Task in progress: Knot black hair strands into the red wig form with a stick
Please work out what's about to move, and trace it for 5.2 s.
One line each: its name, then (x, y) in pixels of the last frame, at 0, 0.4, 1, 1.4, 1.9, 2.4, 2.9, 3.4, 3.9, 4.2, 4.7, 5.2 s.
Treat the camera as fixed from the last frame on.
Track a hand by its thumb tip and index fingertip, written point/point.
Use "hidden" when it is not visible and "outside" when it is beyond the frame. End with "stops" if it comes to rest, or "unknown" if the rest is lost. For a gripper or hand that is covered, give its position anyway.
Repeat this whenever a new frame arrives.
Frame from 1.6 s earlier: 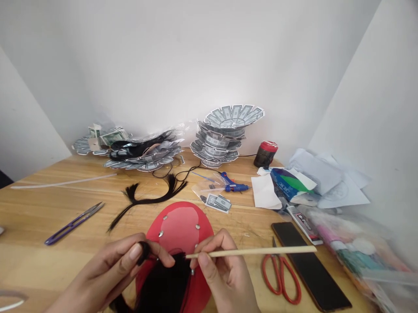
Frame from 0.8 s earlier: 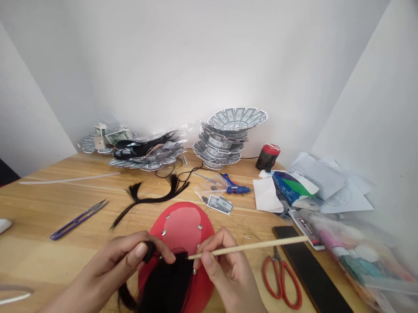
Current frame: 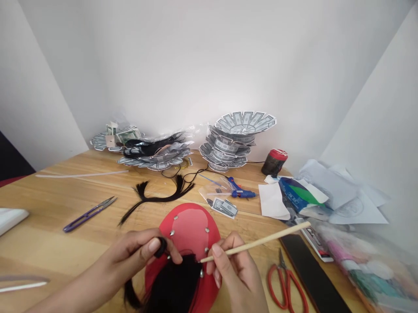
wooden stick: (255, 243) (262, 245) (280, 271) (225, 273) (220, 277) (231, 270) (222, 280) (225, 279) (228, 277) (189, 288) (214, 280) (251, 269)
long bundle of black hair: (138, 274) (135, 262) (131, 249) (133, 256) (132, 259) stops
right hand: (216, 240)/(217, 261) (219, 239)/(219, 257) (243, 240)/(243, 237) (204, 262)/(197, 260) (204, 270)/(195, 290) (211, 262)/(216, 277) (208, 257)/(200, 270) unknown

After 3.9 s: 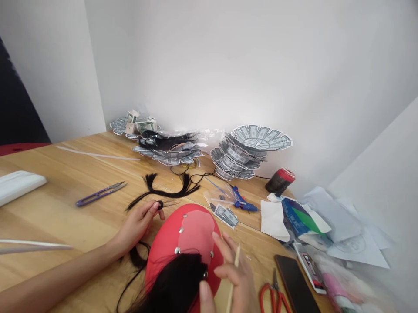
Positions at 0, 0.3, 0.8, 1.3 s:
wooden stick: (233, 283) (191, 285) (221, 283) (266, 281)
right hand: (198, 277)/(200, 285) outside/(166, 302) unknown

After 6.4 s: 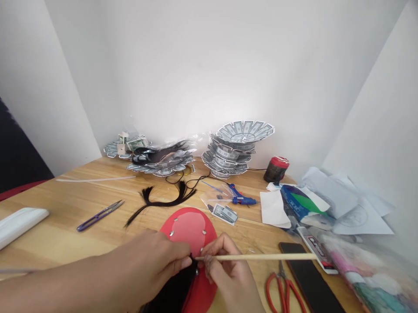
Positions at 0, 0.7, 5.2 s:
long bundle of black hair: (134, 247) (133, 235) (158, 272)
left hand: (183, 256)/(185, 274) (172, 269)/(170, 295) (156, 271)/(161, 284)

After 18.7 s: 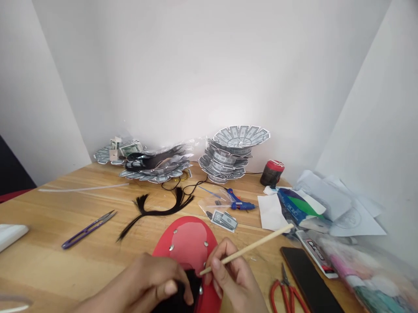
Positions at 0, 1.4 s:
wooden stick: (246, 250) (255, 262)
right hand: (214, 255)/(211, 271) (209, 262)/(207, 273)

